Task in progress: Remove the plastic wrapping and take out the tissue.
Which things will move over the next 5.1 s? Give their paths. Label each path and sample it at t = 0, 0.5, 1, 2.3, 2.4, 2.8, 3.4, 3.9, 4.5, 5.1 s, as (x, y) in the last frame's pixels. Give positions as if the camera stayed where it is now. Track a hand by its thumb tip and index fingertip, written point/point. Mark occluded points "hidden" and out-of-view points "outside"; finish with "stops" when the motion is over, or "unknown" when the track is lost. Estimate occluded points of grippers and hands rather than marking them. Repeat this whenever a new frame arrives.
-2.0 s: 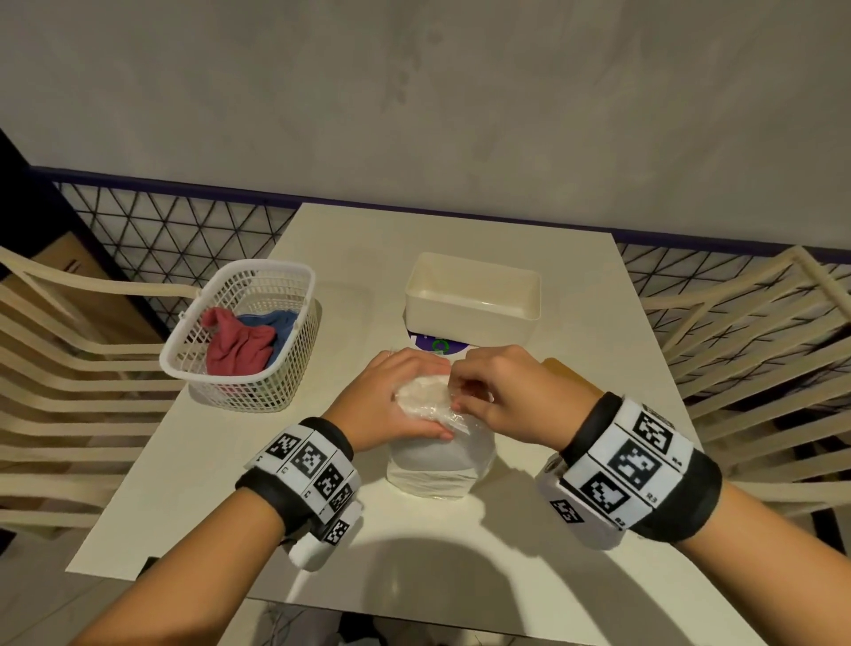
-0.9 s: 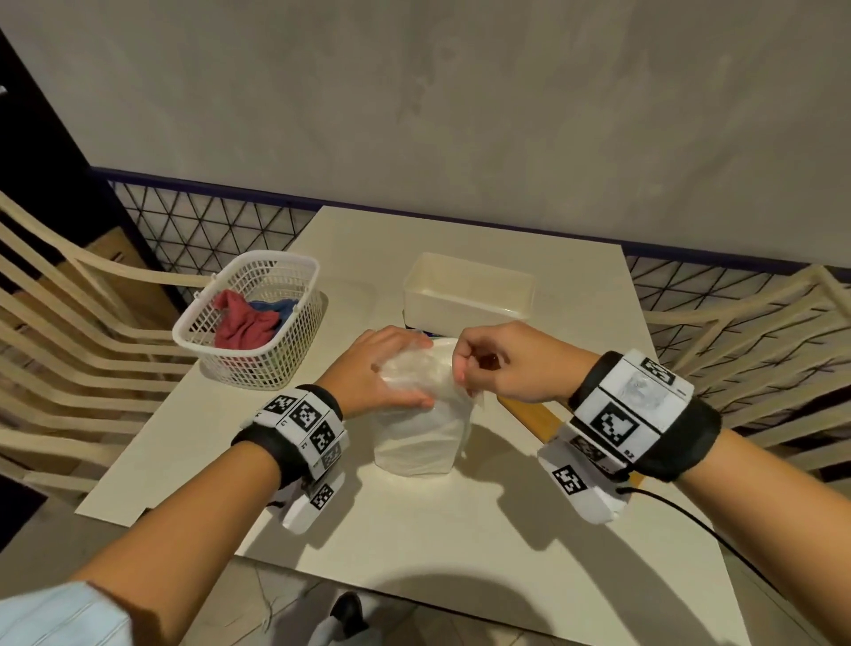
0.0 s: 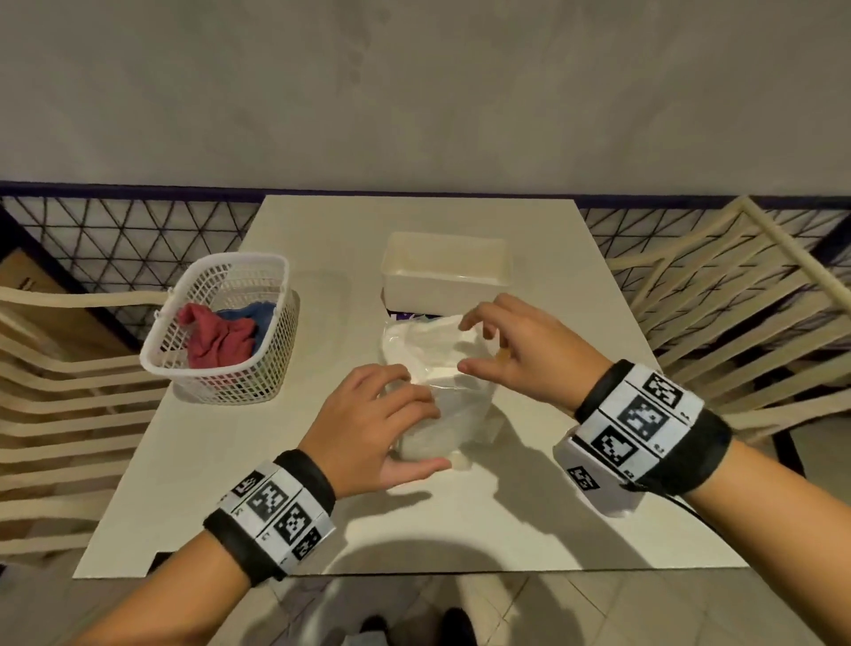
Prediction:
stack of white tissues: (439, 384) (426, 391) (379, 408) (380, 438) (380, 438) (382, 437) (380, 447) (383, 445) (374, 448) (378, 451)
clear plastic wrapping: (441, 392) (428, 383) (398, 414) (399, 441) (399, 440) (402, 439) (401, 447) (399, 446) (384, 448) (388, 447)
left hand: (444, 448)/(432, 416) (431, 391)/(386, 325) (416, 502)/(425, 424) (401, 495)/(397, 401) (401, 495)/(401, 405) (414, 502)/(408, 410) (405, 498)/(411, 414) (406, 498)/(405, 422) (406, 501)/(399, 410) (368, 510)/(359, 411)
right hand: (455, 363)/(456, 328) (450, 316)/(441, 307) (492, 395)/(476, 394) (442, 429)/(444, 419) (440, 423)/(444, 417) (457, 411)/(446, 398) (435, 415)/(443, 418) (425, 424)/(441, 450) (417, 440)/(421, 453) (413, 412)/(432, 435)

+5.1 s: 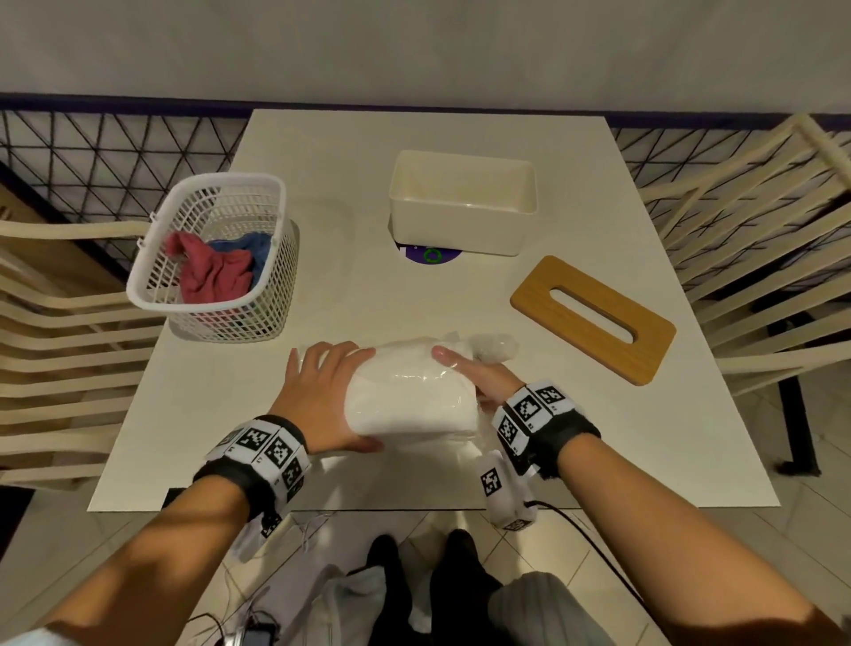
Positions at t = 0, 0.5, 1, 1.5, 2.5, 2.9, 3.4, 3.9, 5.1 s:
stack of white tissues: (392, 392) (401, 389) (393, 387) (397, 383) (396, 373) (397, 374) (394, 374) (397, 377) (411, 374)
clear plastic wrapping: (403, 388) (407, 389) (401, 386) (404, 383) (406, 377) (398, 375) (378, 373) (402, 374) (410, 367)
left hand: (384, 451)/(371, 351) (372, 438)/(341, 337) (307, 378)/(303, 386) (315, 353)/(306, 375) (464, 425)/(439, 320) (459, 431)/(439, 330) (457, 331)/(431, 342) (437, 336)/(420, 316) (348, 412)/(310, 321)
right hand: (430, 352)/(448, 375) (452, 368)/(472, 378) (442, 364)/(458, 375) (431, 365)/(442, 388) (483, 359)/(477, 332) (478, 333)/(482, 340) (451, 325)/(448, 331) (478, 371)/(479, 394) (459, 361)/(479, 367)

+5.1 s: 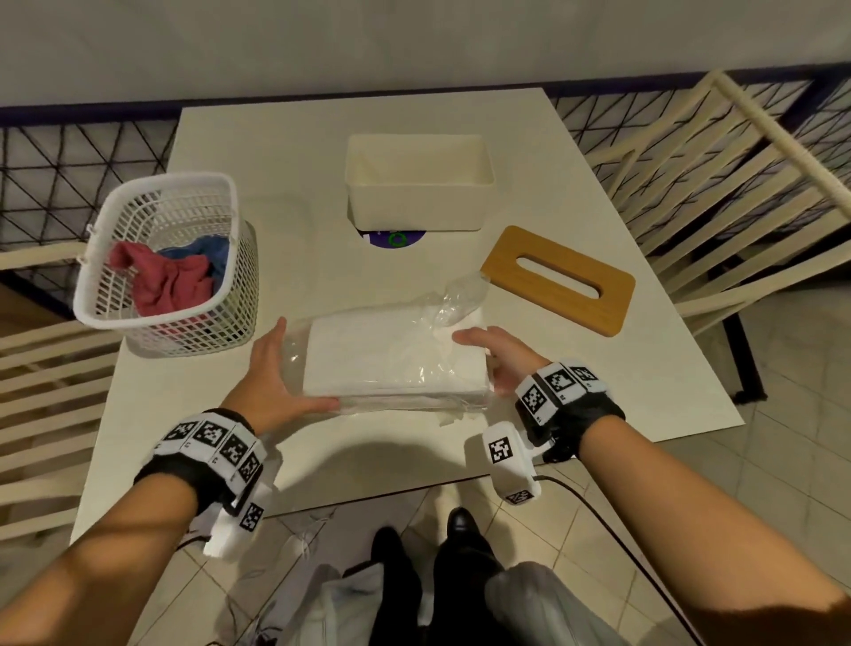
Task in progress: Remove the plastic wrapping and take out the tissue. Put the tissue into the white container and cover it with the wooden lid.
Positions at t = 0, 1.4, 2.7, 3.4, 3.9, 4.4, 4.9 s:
stack of white tissues: (396, 357) (543, 196) (373, 24) (452, 135) (423, 139) (422, 186) (414, 204)
clear plastic wrapping: (392, 353) (352, 307) (261, 164) stops
left hand: (338, 405)/(283, 319) (311, 296)/(300, 277) (311, 120)/(331, 127) (385, 91)/(397, 115) (380, 109)/(382, 117) (374, 157)/(359, 171) (377, 183)/(348, 200)
right hand: (443, 335)/(461, 342) (615, 170)/(591, 167) outside (497, 87)/(494, 106) (468, 100)/(470, 118) (472, 151)/(472, 168) (462, 167)/(464, 183)

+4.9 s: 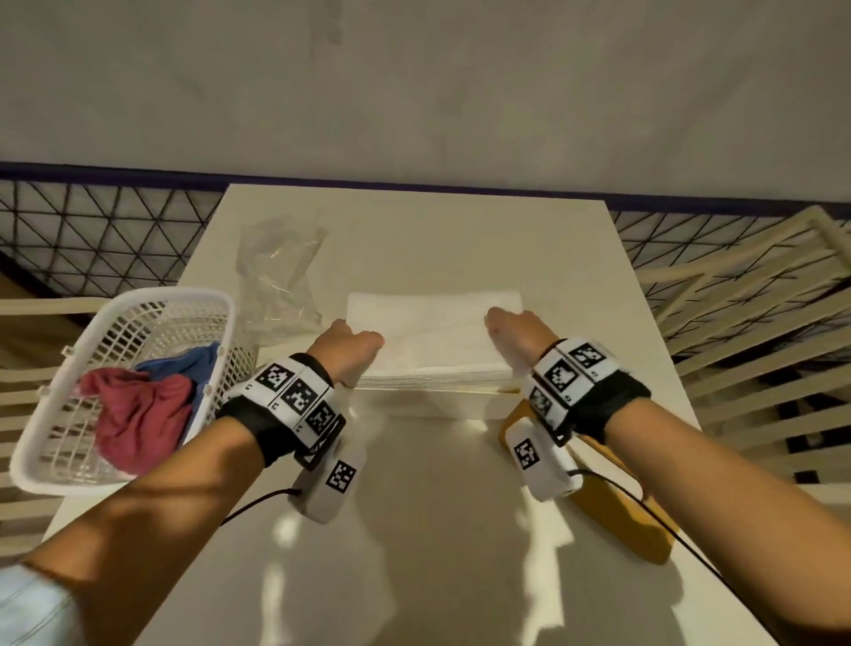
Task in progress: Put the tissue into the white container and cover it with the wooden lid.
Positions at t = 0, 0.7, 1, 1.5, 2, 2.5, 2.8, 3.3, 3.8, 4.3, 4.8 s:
stack of white tissues: (435, 338) (420, 353) (429, 349) stops
white rectangular container: (436, 401) (423, 376) (432, 371) (428, 369) (431, 369) (429, 401) (414, 409) (422, 409) (426, 407) (441, 405) (441, 405)
slotted wooden lid: (598, 480) (598, 480) (598, 480) (576, 455) (603, 423) (468, 335) (448, 348) stops
left hand: (387, 338)/(358, 335) (376, 342)/(367, 320) (393, 391)/(393, 344) (381, 407)/(334, 331) (390, 392)/(360, 343) (394, 403)/(375, 355) (383, 396)/(361, 353) (386, 395)/(377, 346) (380, 393)/(368, 341) (363, 353)/(337, 308) (404, 341)/(385, 300)
right hand: (493, 321)/(492, 340) (472, 340)/(488, 303) (442, 370)/(442, 363) (560, 416)/(560, 409) (579, 448)/(590, 434) (438, 384)/(439, 348) (417, 401)/(412, 356) (413, 400)/(409, 356) (413, 396)/(410, 358) (429, 366)/(422, 334) (503, 335)/(505, 308)

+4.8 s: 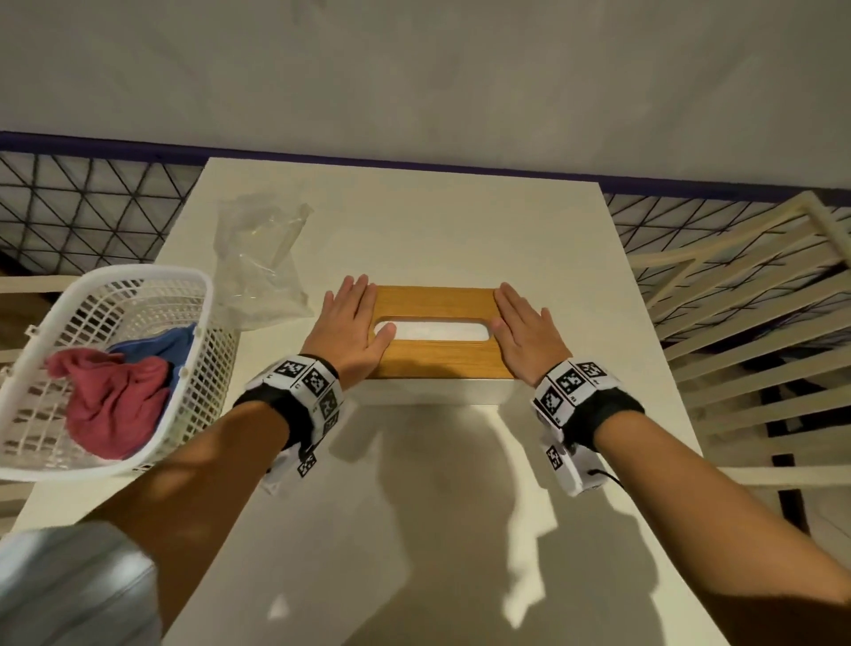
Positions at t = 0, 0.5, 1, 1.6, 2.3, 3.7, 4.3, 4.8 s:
white rectangular container: (436, 389) (435, 393) (437, 392) (461, 393) (468, 394) (432, 394) stops
left hand: (391, 323)/(372, 281) (394, 314)/(372, 277) (395, 315)/(374, 279) (441, 328)/(415, 342) (442, 335)/(432, 344) (433, 315)/(419, 330) (422, 331)/(412, 312) (441, 326)/(428, 325)
right hand: (492, 318)/(496, 291) (490, 304)/(492, 283) (501, 294)/(496, 278) (498, 326)/(508, 312) (493, 320)/(490, 313) (449, 336)/(455, 325) (439, 314)/(439, 314) (444, 297)/(446, 295)

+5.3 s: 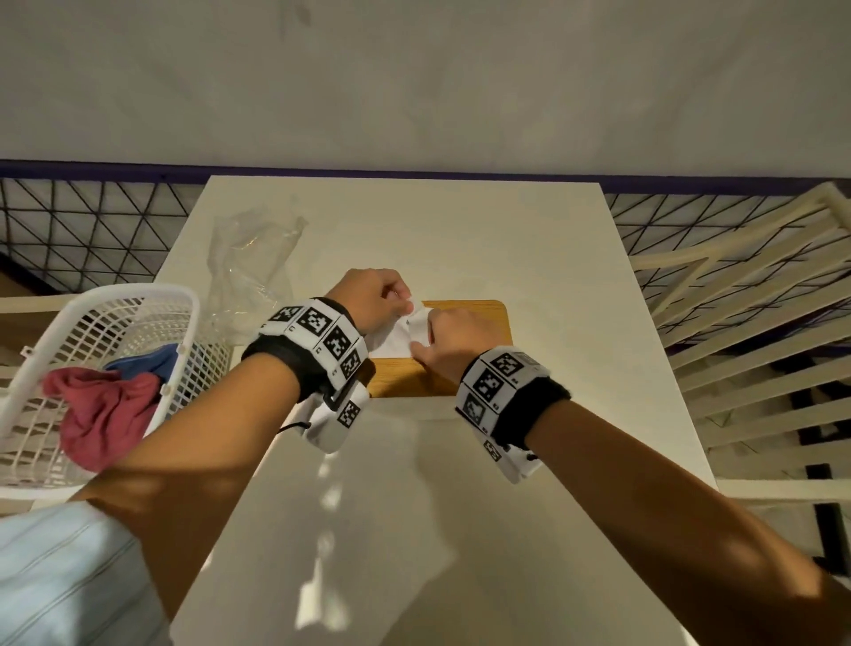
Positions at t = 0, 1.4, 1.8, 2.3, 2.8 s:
stack of white tissues: (404, 332) (422, 331) (423, 328) (421, 326) (395, 291)
white rectangular container: (415, 408) (415, 408) (415, 408) (415, 408) (396, 365)
slotted wooden lid: (423, 349) (419, 357) (419, 357) (419, 357) (392, 320)
left hand: (412, 301)/(409, 299) (354, 306)/(354, 319) (351, 304)/(335, 328) (347, 374)/(306, 332) (327, 358)/(317, 335)
right hand: (412, 335)/(431, 332) (471, 309)/(473, 310) (479, 305)/(490, 300) (496, 344)/(513, 330) (454, 338)/(467, 327)

